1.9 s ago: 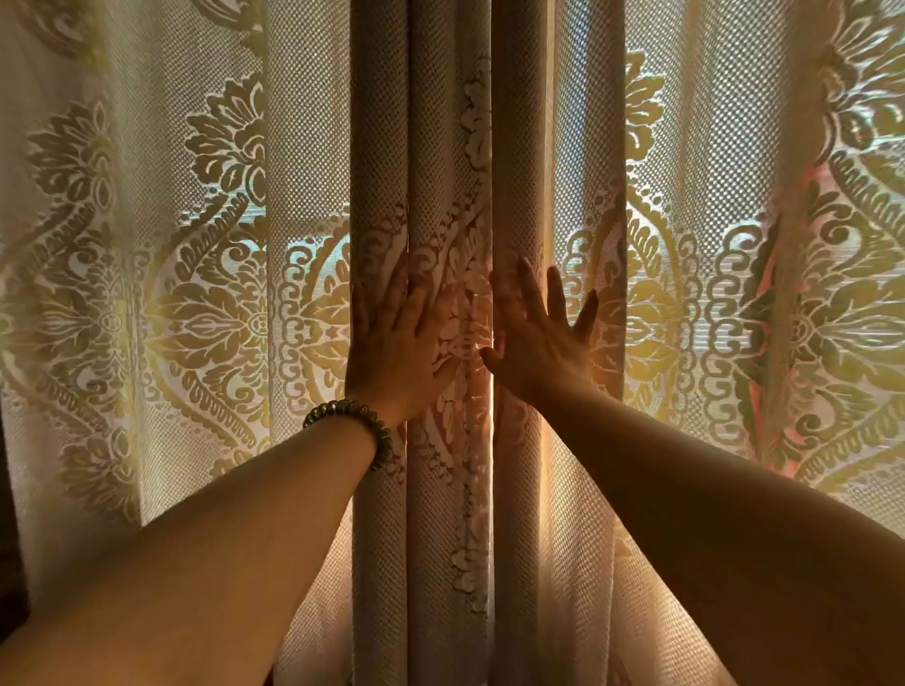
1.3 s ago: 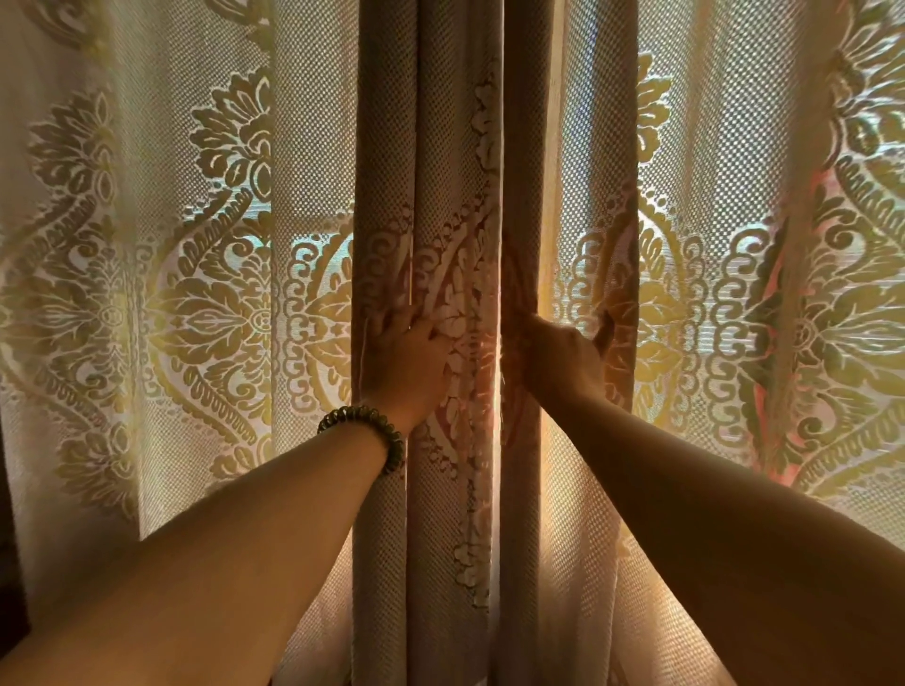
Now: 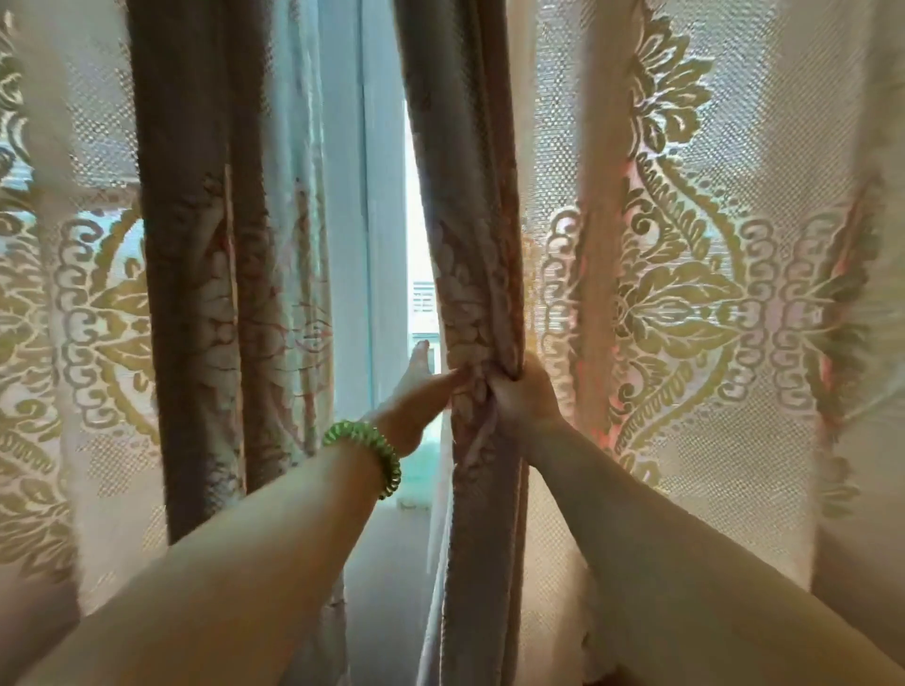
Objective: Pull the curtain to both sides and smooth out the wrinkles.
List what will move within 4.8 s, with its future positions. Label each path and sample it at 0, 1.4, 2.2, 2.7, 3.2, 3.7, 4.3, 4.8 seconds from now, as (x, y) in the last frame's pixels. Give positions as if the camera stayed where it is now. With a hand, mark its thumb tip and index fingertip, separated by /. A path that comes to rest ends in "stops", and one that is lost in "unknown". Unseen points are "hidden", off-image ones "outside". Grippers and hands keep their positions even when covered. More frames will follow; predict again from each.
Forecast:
pink and beige patterned curtain: (636, 339) outside outside outside outside outside outside outside
left hand: (484, 366)/(450, 342) (875, 284)/(863, 274) outside outside outside outside outside outside
right hand: (473, 364)/(484, 358) (901, 318)/(874, 311) outside outside outside outside outside outside

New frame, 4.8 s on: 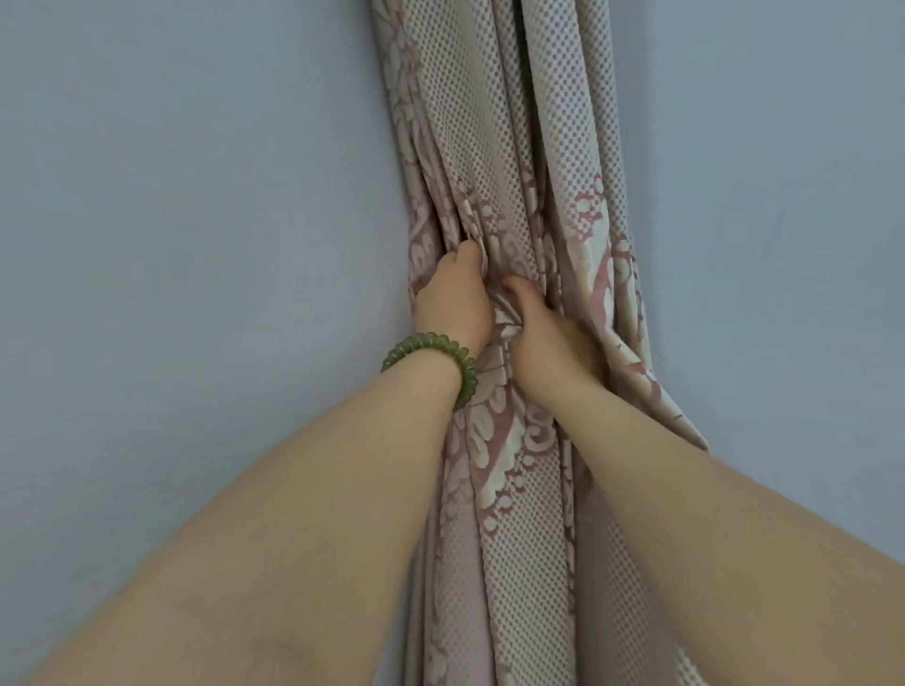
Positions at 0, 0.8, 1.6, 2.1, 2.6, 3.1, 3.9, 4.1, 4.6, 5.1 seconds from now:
pink and beige patterned curtain: (523, 332) (483, 391) hidden hidden hidden hidden hidden hidden hidden hidden
left hand: (470, 277)/(473, 270) (360, 363)/(307, 336) unknown
right hand: (515, 307)/(505, 265) (463, 400)/(438, 313) unknown

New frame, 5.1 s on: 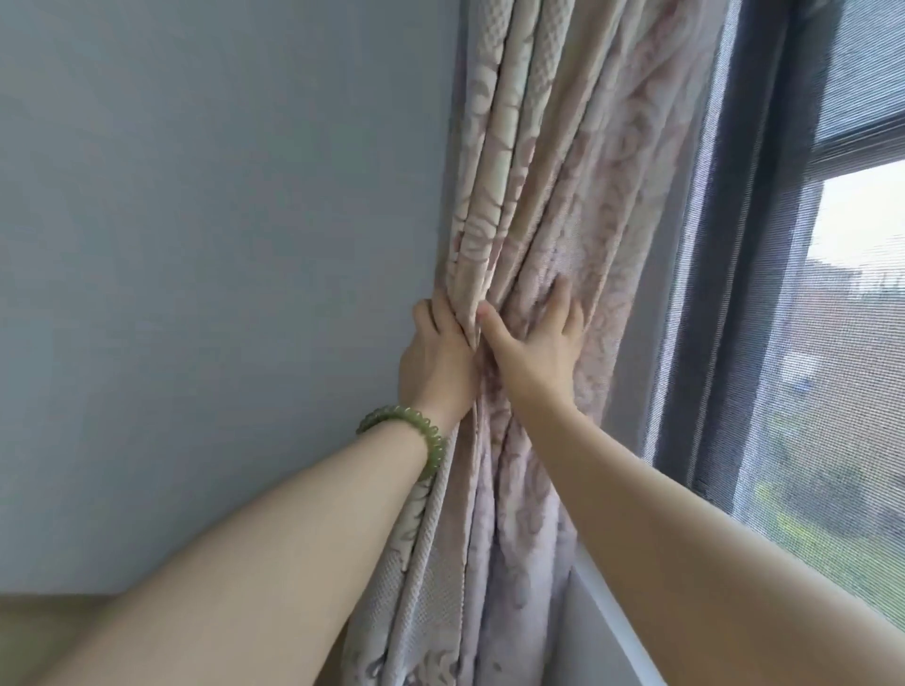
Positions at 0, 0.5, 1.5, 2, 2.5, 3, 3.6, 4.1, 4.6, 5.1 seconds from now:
pink and beige patterned curtain: (516, 325) (449, 286) (471, 294) (459, 274) (435, 249) (440, 239) (443, 250) (448, 262) (435, 274) (414, 277)
left hand: (476, 328)/(443, 289) (447, 303)/(425, 277) (445, 298)/(437, 286) (455, 294)/(452, 287) (448, 262)/(433, 239) (450, 242)/(454, 227) (439, 275)/(442, 275) (446, 283)/(456, 267) (437, 288)/(447, 273) (447, 292)/(460, 269)
right hand: (482, 298)/(561, 272) (447, 284)/(450, 267) (455, 284)/(467, 277) (480, 220)/(504, 201) (457, 215)/(466, 215) (448, 221)/(461, 196) (452, 259)/(451, 246) (463, 260)/(463, 249) (453, 293)/(461, 271) (458, 300)/(479, 280)

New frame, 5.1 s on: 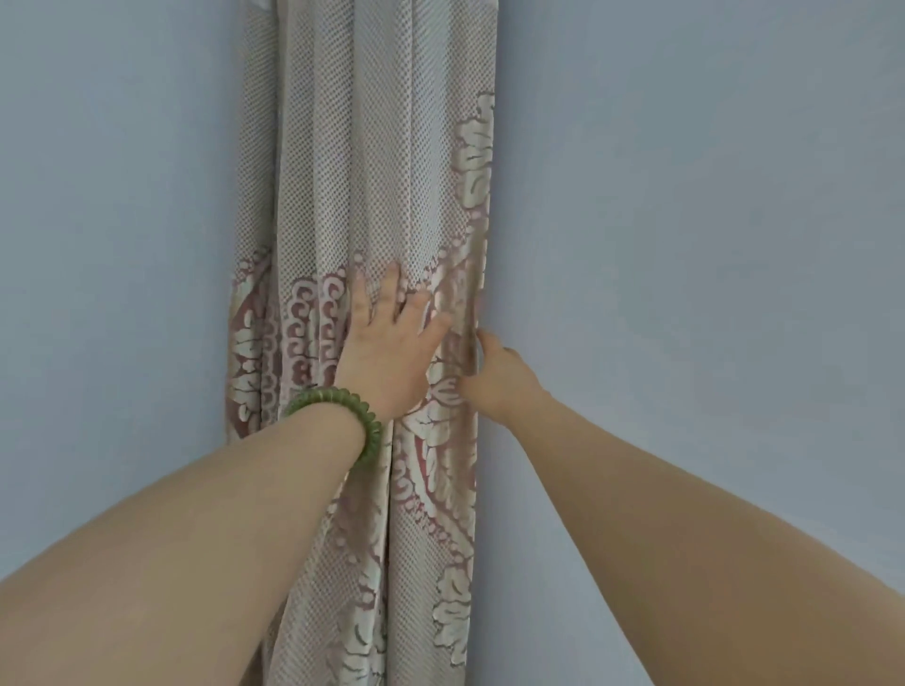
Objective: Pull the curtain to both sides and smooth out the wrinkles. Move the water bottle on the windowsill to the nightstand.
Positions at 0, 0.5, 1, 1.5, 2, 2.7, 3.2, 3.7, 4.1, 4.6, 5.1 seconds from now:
pink and beige patterned curtain: (361, 339) (452, 374) (452, 374) hidden hidden hidden hidden hidden hidden hidden hidden
left hand: (411, 363)/(442, 306) (736, 438)/(724, 373) outside unknown
right hand: (452, 379)/(472, 327) (769, 450)/(737, 408) outside unknown

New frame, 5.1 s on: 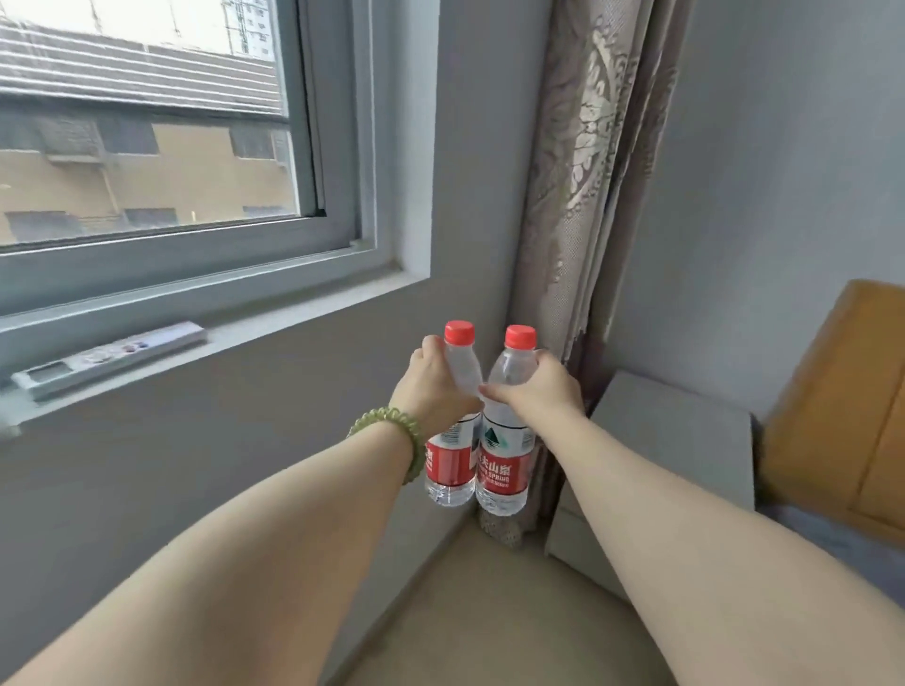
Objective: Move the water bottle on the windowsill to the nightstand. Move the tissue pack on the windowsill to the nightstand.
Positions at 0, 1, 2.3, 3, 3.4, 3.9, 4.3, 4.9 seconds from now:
red-capped water bottle: (454, 416) (626, 328) (654, 366) stops
red-capped water bottle: (511, 421) (650, 334) (675, 371) stops
left hand: (480, 401)/(449, 357) (643, 317)/(626, 298) (666, 351)/(653, 345) (662, 317)/(650, 312) (617, 283)/(607, 285) (487, 267)/(475, 269) (277, 316)/(251, 310) outside
right hand: (474, 381)/(513, 358) (642, 312)/(654, 306) (674, 353)/(679, 351) (671, 315)/(669, 312) (622, 281)/(618, 283) (501, 265)/(496, 272) (322, 311)/(305, 321) outside

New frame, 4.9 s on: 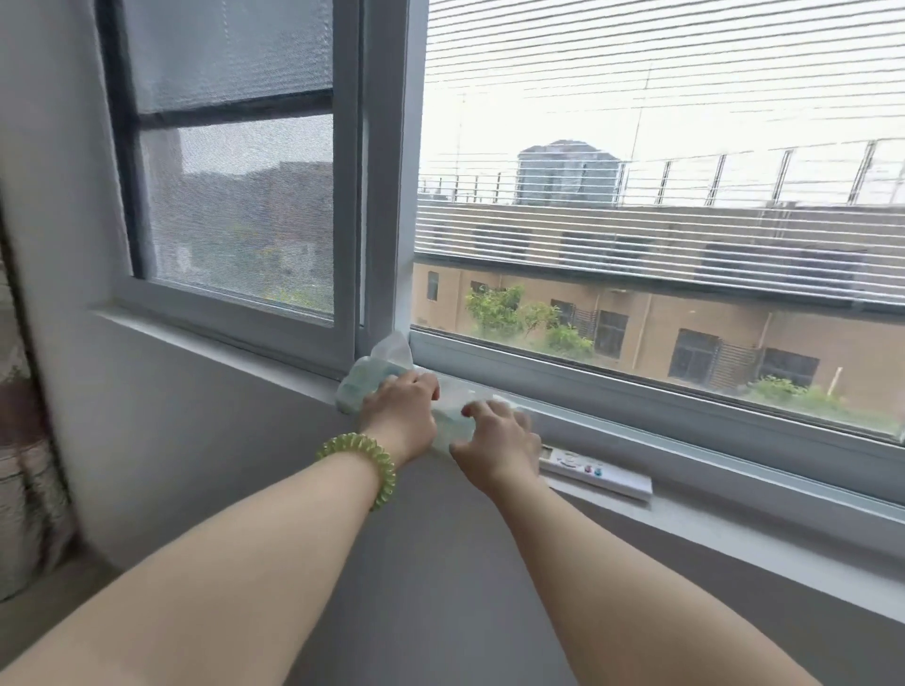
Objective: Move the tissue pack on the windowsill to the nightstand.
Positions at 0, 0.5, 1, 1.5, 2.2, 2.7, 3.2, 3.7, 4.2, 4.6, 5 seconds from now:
pale green soft tissue pack: (376, 382) (368, 381) (371, 391) (360, 387) (491, 357) outside hidden hidden hidden hidden hidden
pale green soft tissue pack: (464, 421) (473, 426) (473, 428) (465, 419) (615, 413) outside hidden hidden hidden hidden hidden
left hand: (415, 405)/(434, 392) (382, 420)/(399, 386) (360, 408)/(382, 407) (350, 391)/(362, 385) (508, 375)/(509, 376) outside unknown
right hand: (460, 434)/(462, 404) (432, 451)/(441, 424) (448, 443)/(446, 441) (445, 429)/(443, 424) (610, 450)/(620, 435) outside unknown

